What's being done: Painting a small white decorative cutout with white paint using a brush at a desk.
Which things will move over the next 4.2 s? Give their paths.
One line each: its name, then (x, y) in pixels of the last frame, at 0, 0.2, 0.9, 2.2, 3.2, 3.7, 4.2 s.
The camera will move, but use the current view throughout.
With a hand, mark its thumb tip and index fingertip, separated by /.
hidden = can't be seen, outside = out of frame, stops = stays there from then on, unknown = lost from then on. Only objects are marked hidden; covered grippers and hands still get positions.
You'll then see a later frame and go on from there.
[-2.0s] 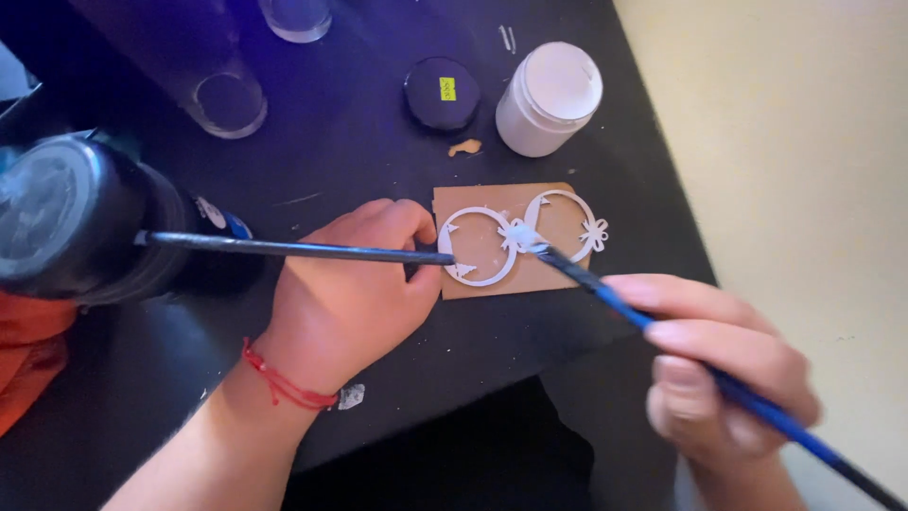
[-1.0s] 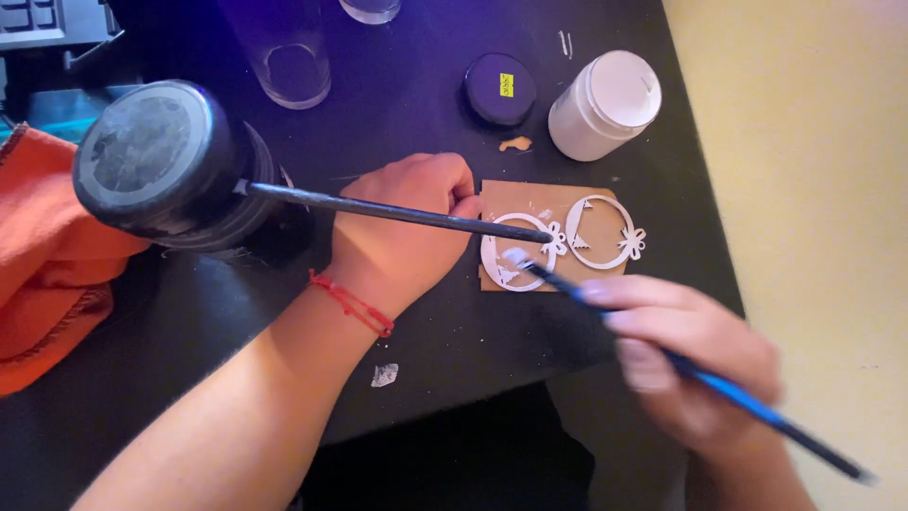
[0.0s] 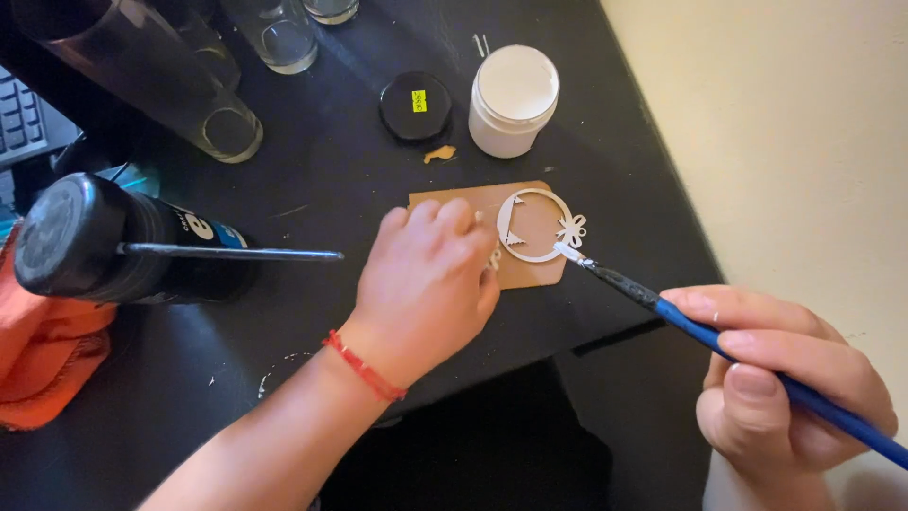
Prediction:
blue-handled paintbrush: (731, 349) (721, 348) (662, 251) (572, 176) (633, 162) (568, 173) (724, 82)
white ring ornament cutout with bow: (472, 244) (464, 228) stops
left hand: (488, 263)/(475, 259) (456, 267)/(478, 278) (438, 286)/(446, 248) (380, 283)/(404, 269) (393, 264)/(415, 260) (381, 272)/(411, 268) (377, 270)/(410, 270)
right hand: (752, 354)/(739, 340) (742, 349)/(728, 337) (622, 241)/(617, 227) (545, 176)/(551, 163) (598, 160)/(601, 151) (545, 170)/(544, 163) (731, 60)/(738, 69)

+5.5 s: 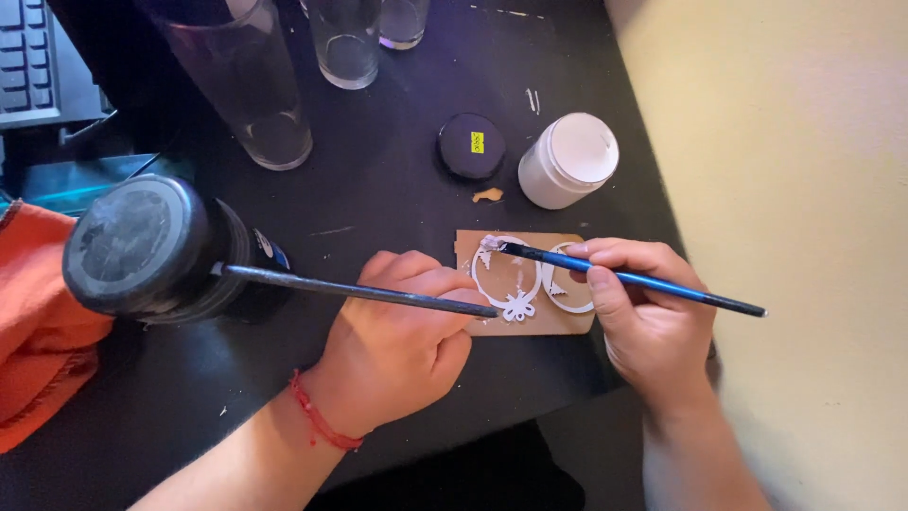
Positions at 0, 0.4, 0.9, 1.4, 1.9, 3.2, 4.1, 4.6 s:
blue-handled paintbrush: (617, 275) (617, 280) (628, 265) (639, 258) (670, 267) (733, 330) (742, 350) (735, 347)
left hand: (453, 307)/(478, 314) (457, 306)/(481, 314) (450, 308)/(474, 324) (448, 303)/(479, 316) (450, 303)/(476, 314) (498, 307)/(524, 278) (602, 320)/(585, 240) (601, 315)/(589, 245)
right hand: (594, 266)/(593, 264) (597, 271)/(598, 269) (607, 256)/(605, 258) (617, 250)/(613, 250) (649, 255)/(643, 255) (734, 356)/(711, 314) (727, 340)/(727, 339) (718, 336)/(717, 333)

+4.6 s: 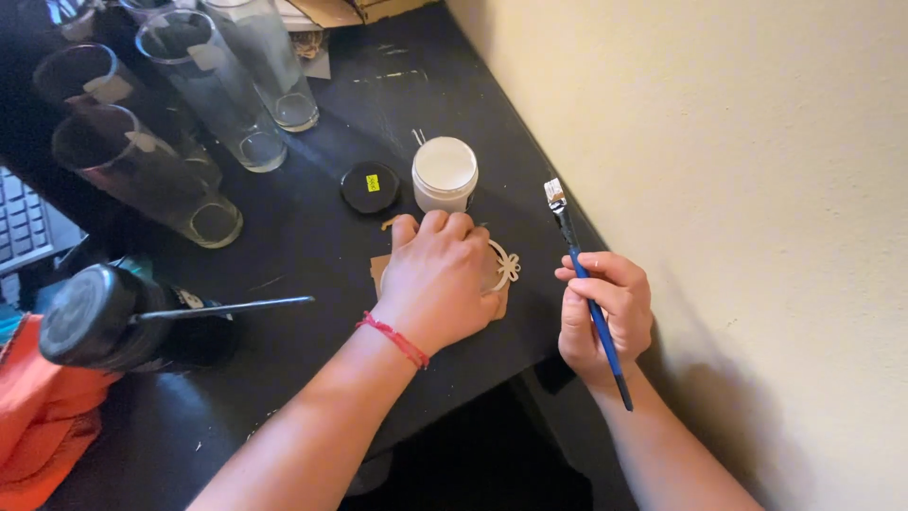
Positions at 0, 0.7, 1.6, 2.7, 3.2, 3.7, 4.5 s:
blue-handled paintbrush: (589, 291) (514, 322) (464, 105) (580, 107) (594, 324) (546, 362) (532, 375)
white ring ornament cutout with bow: (480, 265) (428, 282) (414, 266) (438, 263) (431, 262) (429, 266) (426, 267)
left hand: (496, 297)/(477, 241) (461, 307)/(412, 239) (374, 250)/(391, 244) (396, 267)/(412, 264) (392, 266)/(399, 274) (388, 271)/(399, 277) (388, 274)/(395, 280)
right hand: (572, 286)/(572, 283) (467, 321)/(473, 299) (428, 123)/(433, 113) (562, 105)/(561, 108) (542, 310)/(553, 303) (506, 346)/(510, 336) (488, 354)/(494, 344)

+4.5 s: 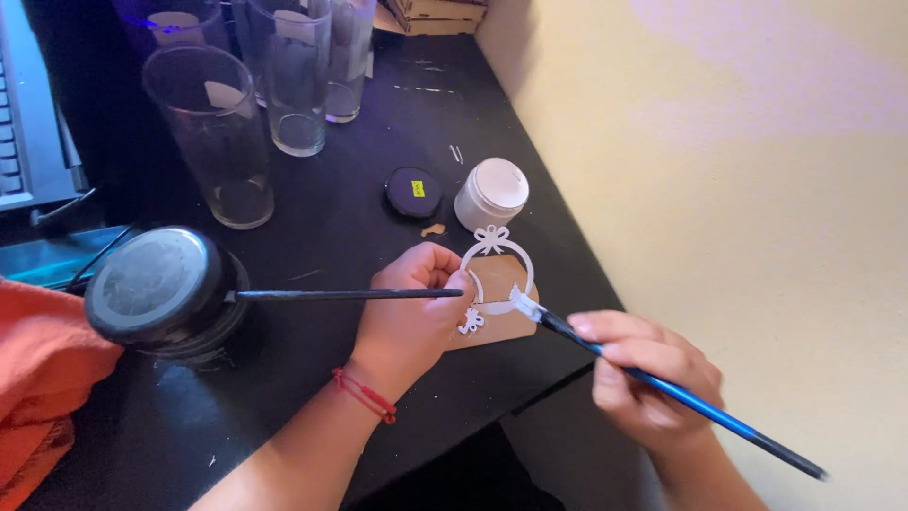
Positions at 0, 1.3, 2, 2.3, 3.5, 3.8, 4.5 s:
blue-handled paintbrush: (653, 380) (685, 333) (623, 378) (688, 368) (714, 299) (674, 251) (681, 312)
white ring ornament cutout with bow: (497, 277) (501, 286) (503, 290) (504, 291) (508, 297) stops
right hand: (600, 361)/(608, 352) (641, 327)/(653, 322) (579, 350)/(575, 350) (618, 359)/(619, 352) (683, 292)/(688, 285) (658, 243)/(666, 247) (621, 294)/(640, 301)

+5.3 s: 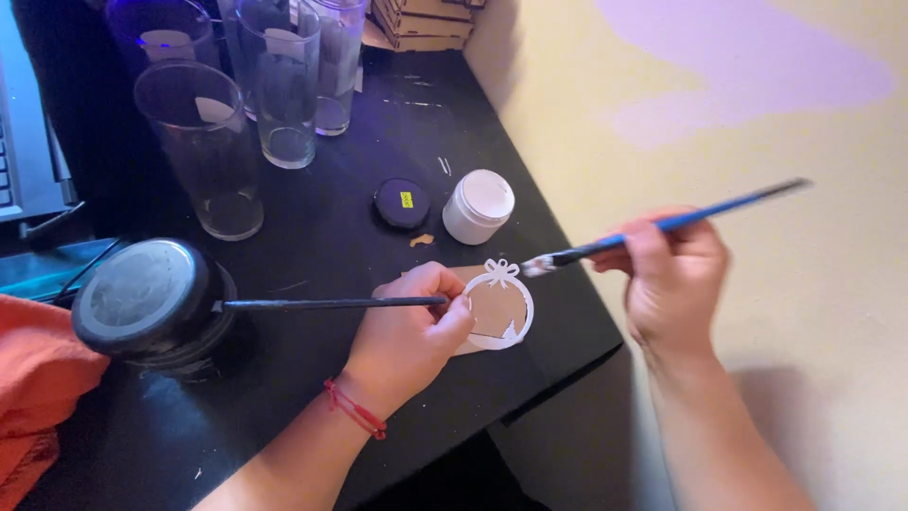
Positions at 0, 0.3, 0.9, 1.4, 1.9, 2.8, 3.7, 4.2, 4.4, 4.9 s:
blue-handled paintbrush: (658, 227) (654, 340) (629, 357) (625, 352) (620, 367) (684, 323) (622, 165) (551, 144) (684, 162) (664, 322)
white ring ornament cutout with bow: (498, 311) (492, 307) (487, 305) (488, 307) (496, 314) (502, 324) (501, 337) (500, 317) (495, 302) (492, 279)
left hand: (462, 298)/(465, 302) (458, 302)/(457, 310) (457, 302)/(454, 310) (456, 309)/(454, 314) (466, 314)/(461, 320) (469, 317)/(470, 324) (471, 324)/(464, 329) (459, 310)/(469, 320) (459, 298)/(465, 305) (460, 285)/(467, 290)
right hand: (633, 220)/(642, 230) (589, 333)/(600, 317) (566, 340)/(583, 336) (562, 326)/(580, 322) (557, 344)/(570, 329) (623, 305)/(640, 301) (574, 171)/(589, 175) (524, 149)/(538, 162) (636, 152)/(647, 170) (614, 314)/(622, 308)

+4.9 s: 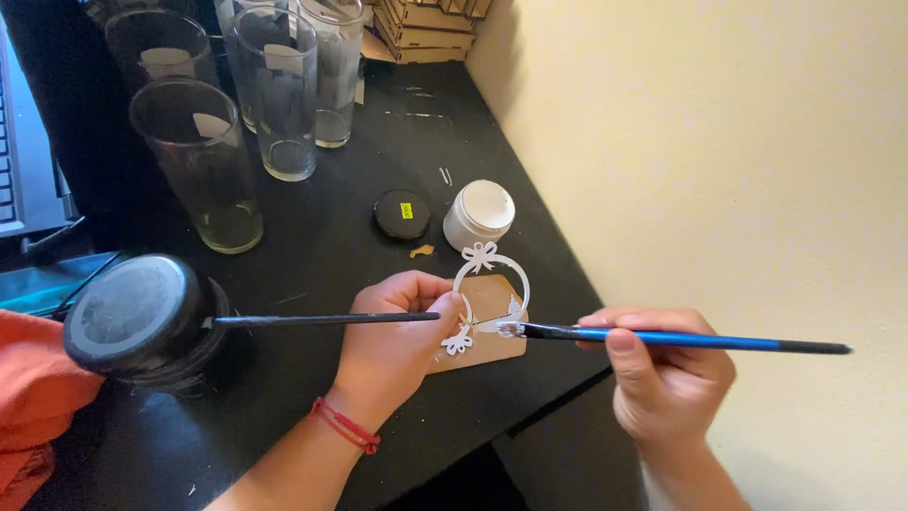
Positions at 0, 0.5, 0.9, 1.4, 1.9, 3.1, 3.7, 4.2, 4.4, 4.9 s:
blue-handled paintbrush: (667, 338) (641, 339) (633, 346) (650, 331) (714, 319) (693, 399) (624, 387) (618, 388) (636, 389) (665, 412)
left hand: (458, 298)/(465, 304) (454, 299)/(462, 307) (455, 298)/(459, 308) (453, 298)/(458, 310) (450, 299)/(456, 309) (458, 307)/(462, 318) stops
right hand: (614, 329)/(624, 323) (594, 329)/(606, 325) (584, 334)/(596, 329) (603, 320)/(613, 322) (658, 297)/(665, 305) (614, 360)/(634, 358) (565, 360)/(578, 357) (558, 361)/(570, 358) (570, 361)/(585, 358) (597, 375)/(622, 368)

